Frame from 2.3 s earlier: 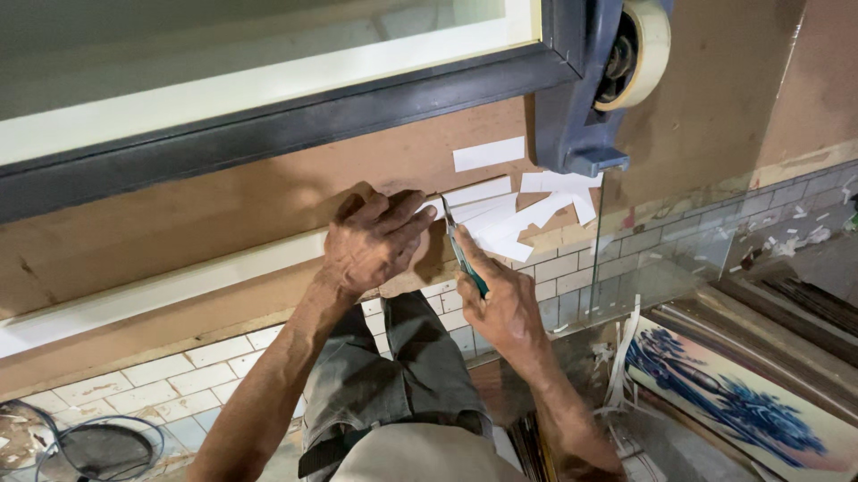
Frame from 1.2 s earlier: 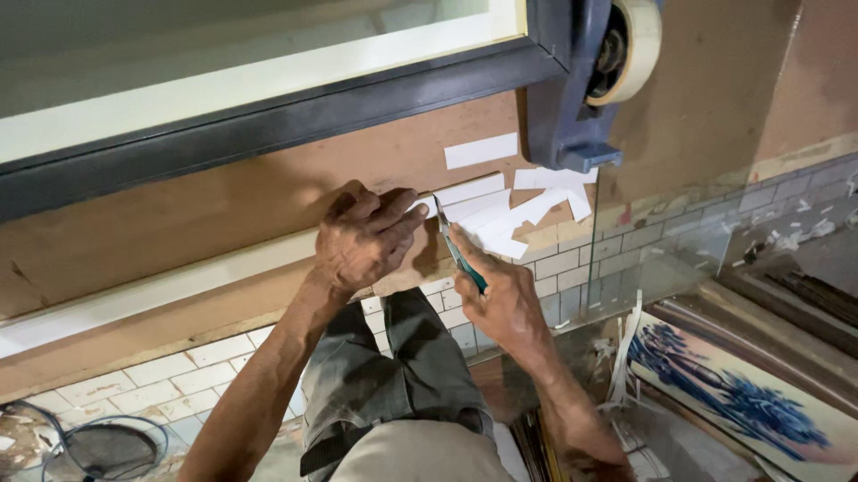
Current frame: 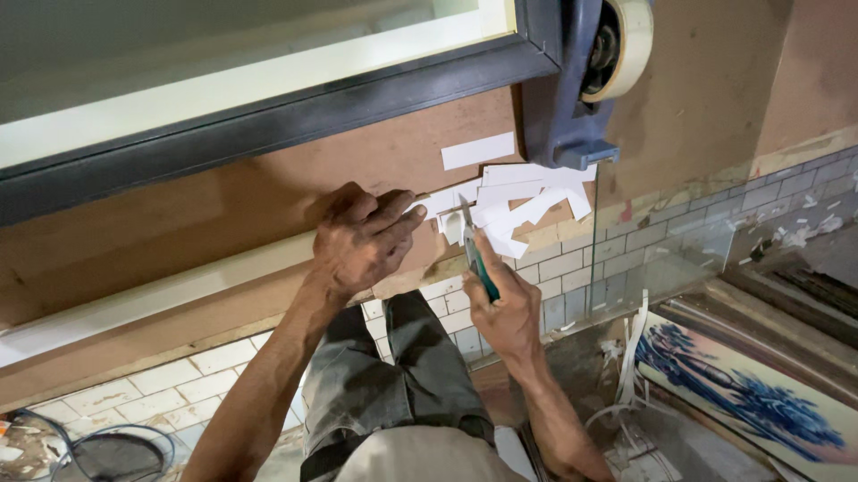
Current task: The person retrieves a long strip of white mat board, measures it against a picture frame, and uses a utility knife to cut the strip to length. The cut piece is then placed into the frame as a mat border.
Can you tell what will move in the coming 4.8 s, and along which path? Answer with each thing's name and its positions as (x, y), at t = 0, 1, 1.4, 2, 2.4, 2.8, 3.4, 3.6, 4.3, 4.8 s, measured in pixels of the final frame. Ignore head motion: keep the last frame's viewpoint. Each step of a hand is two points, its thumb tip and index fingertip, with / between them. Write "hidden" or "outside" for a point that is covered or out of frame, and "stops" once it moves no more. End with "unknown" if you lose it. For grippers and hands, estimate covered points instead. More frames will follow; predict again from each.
teal and red utility knife: (479, 264) (470, 280) (464, 259) (465, 281) (461, 261) (459, 263) (464, 258) (460, 261) (482, 274) (459, 261)
right hand: (468, 279)/(473, 233) (462, 293)/(459, 238) (464, 278)/(462, 226) (467, 304)/(459, 245) (463, 283)/(463, 231) (458, 286)/(453, 226) (465, 279)/(465, 228) (457, 278)/(454, 224) (477, 291)/(480, 243) (461, 280)/(454, 225)

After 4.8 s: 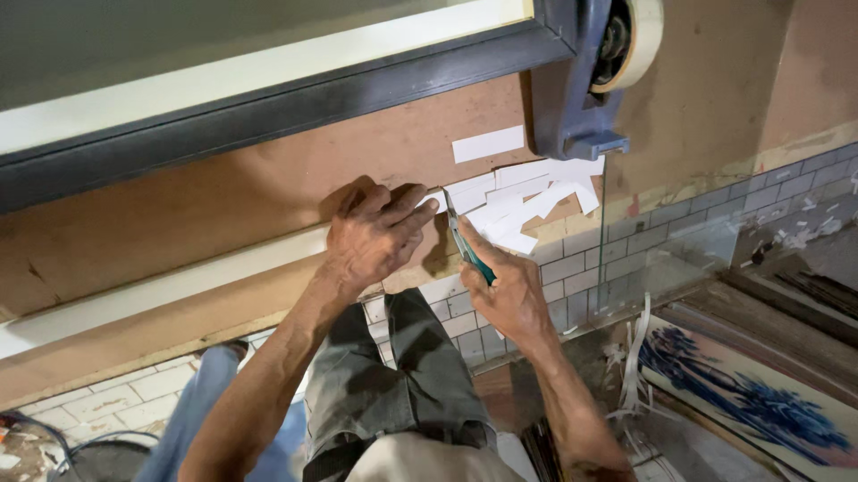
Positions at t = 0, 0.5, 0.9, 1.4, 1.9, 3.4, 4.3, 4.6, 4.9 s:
teal and red utility knife: (471, 252) (490, 280) (474, 256) (468, 250) (479, 284) (472, 255) (474, 255) (472, 254) (484, 286)
stack of long white mat strips: (210, 272) (198, 271) (198, 277) (201, 277) (194, 283) (206, 276) stops
right hand: (472, 271)/(465, 215) (481, 291)/(481, 241) (476, 272)/(472, 222) (471, 266)/(463, 217) (482, 302)/(474, 246) (470, 273)/(465, 220) (473, 270)/(468, 217) (472, 274)/(465, 215) (480, 299)/(477, 246)

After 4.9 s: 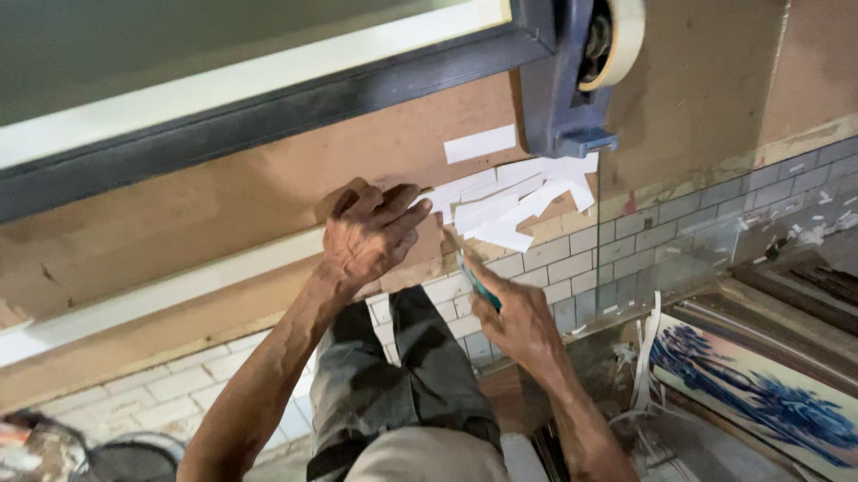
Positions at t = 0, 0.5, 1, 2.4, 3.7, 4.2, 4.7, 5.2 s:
teal and red utility knife: (479, 283) (485, 259) (465, 252) (471, 273) (468, 275) (487, 268) (496, 203) (481, 171)
left hand: (411, 228)/(427, 204) (408, 228)/(425, 207) (411, 227)/(429, 206) (414, 233)/(429, 207) (412, 239)/(428, 212) (409, 235)/(426, 212) (411, 234)/(427, 207) (410, 216)/(406, 160)
right hand: (475, 296)/(471, 244) (475, 275)/(479, 226) (460, 267)/(459, 219) (470, 293)/(462, 236) (462, 288)/(458, 234) (475, 276)/(483, 232) (486, 216)/(498, 175) (448, 189)/(444, 153)

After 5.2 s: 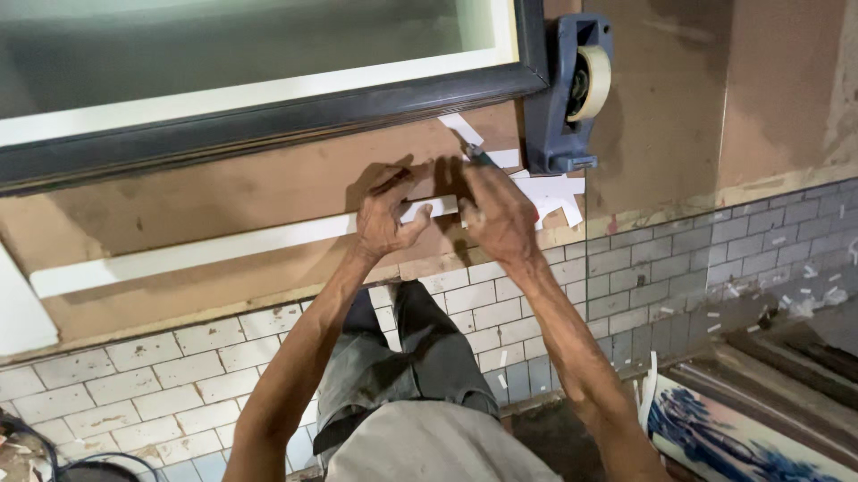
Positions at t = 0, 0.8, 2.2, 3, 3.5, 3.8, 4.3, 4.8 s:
teal and red utility knife: (491, 171) (496, 156) (353, 187) stops
pile of white paper offcuts: (547, 197) (547, 197) (517, 226) (540, 249) (544, 281) (531, 295) outside hidden
small white paper rectangle: (497, 159) (497, 159) (514, 177) (549, 219) (539, 232) stops
left hand: (433, 201)/(435, 156) (431, 163)/(435, 141) (500, 264)/(538, 167) (534, 269)/(558, 212) (529, 296)/(570, 250) (530, 321)/(573, 257) (524, 221)/(516, 164) (483, 166)/(503, 153)
right hand: (463, 189)/(463, 158) (502, 179)/(511, 128) (510, 257)/(545, 183) (547, 246)/(558, 239) (545, 250)/(531, 243) (515, 278)/(513, 276) (647, 376)/(644, 366) (529, 244)/(550, 239)

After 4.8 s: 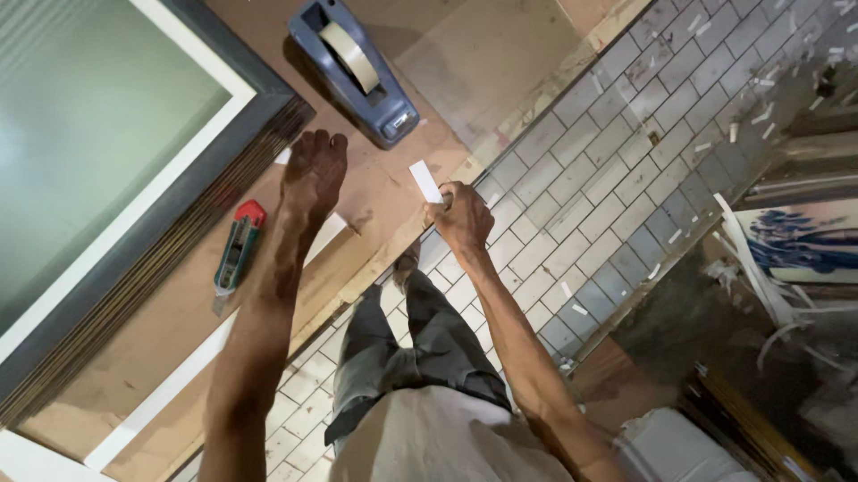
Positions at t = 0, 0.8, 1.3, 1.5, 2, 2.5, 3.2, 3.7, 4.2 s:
teal and red utility knife: (237, 253) (237, 253) (237, 253) (237, 253) (222, 258) (259, 239) outside outside outside
small white paper rectangle: (426, 183) (428, 244) hidden hidden hidden hidden hidden hidden hidden
small white paper slip: (288, 155) (429, 227) hidden hidden hidden hidden hidden hidden hidden
left hand: (331, 163)/(338, 142) (426, 212)/(433, 207) (349, 297)/(344, 285) (251, 327)/(227, 312) (185, 357)/(175, 337) (211, 348)/(173, 334) outside (153, 407)/(135, 391) (169, 398)/(140, 390)
right hand: (421, 198)/(439, 180) (438, 244)/(446, 238) (604, 279)/(601, 273) (537, 270)/(535, 256) (241, 271)/(195, 270) (257, 277)/(218, 251) (297, 303)/(277, 277) (322, 251)/(288, 238) (320, 237)/(301, 231)

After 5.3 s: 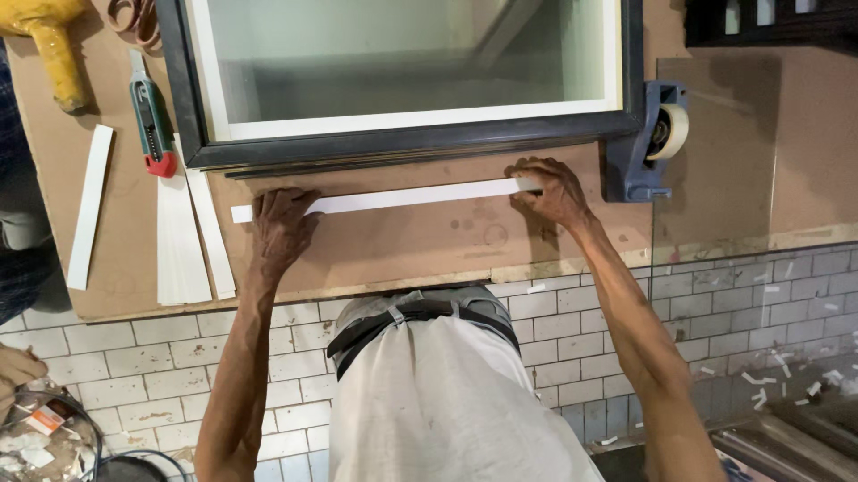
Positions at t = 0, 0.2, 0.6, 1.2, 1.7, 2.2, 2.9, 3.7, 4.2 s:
stack of long white mat strips: (389, 198) (389, 198) (394, 193) (390, 193) (391, 198) (397, 192) (397, 192) (387, 204) (407, 254)
long white mat strip bundle: hidden hidden (393, 201) (388, 198) (388, 191) (399, 189) (410, 111) stops
left hand: (323, 214)/(319, 187) (324, 212)/(319, 189) (324, 208)/(317, 198) (336, 208)/(332, 182) (351, 207)/(344, 183) (386, 207)/(378, 181) (201, 106)/(153, 74) (305, 223)/(300, 194) (316, 263)/(318, 249)
right hand: (507, 196)/(505, 168) (509, 198)/(503, 170) (528, 204)/(533, 193) (514, 198)/(509, 177) (517, 189)/(517, 177) (562, 164)/(562, 159) (635, 91)/(660, 65) (519, 202)/(516, 167) (537, 247)/(533, 229)

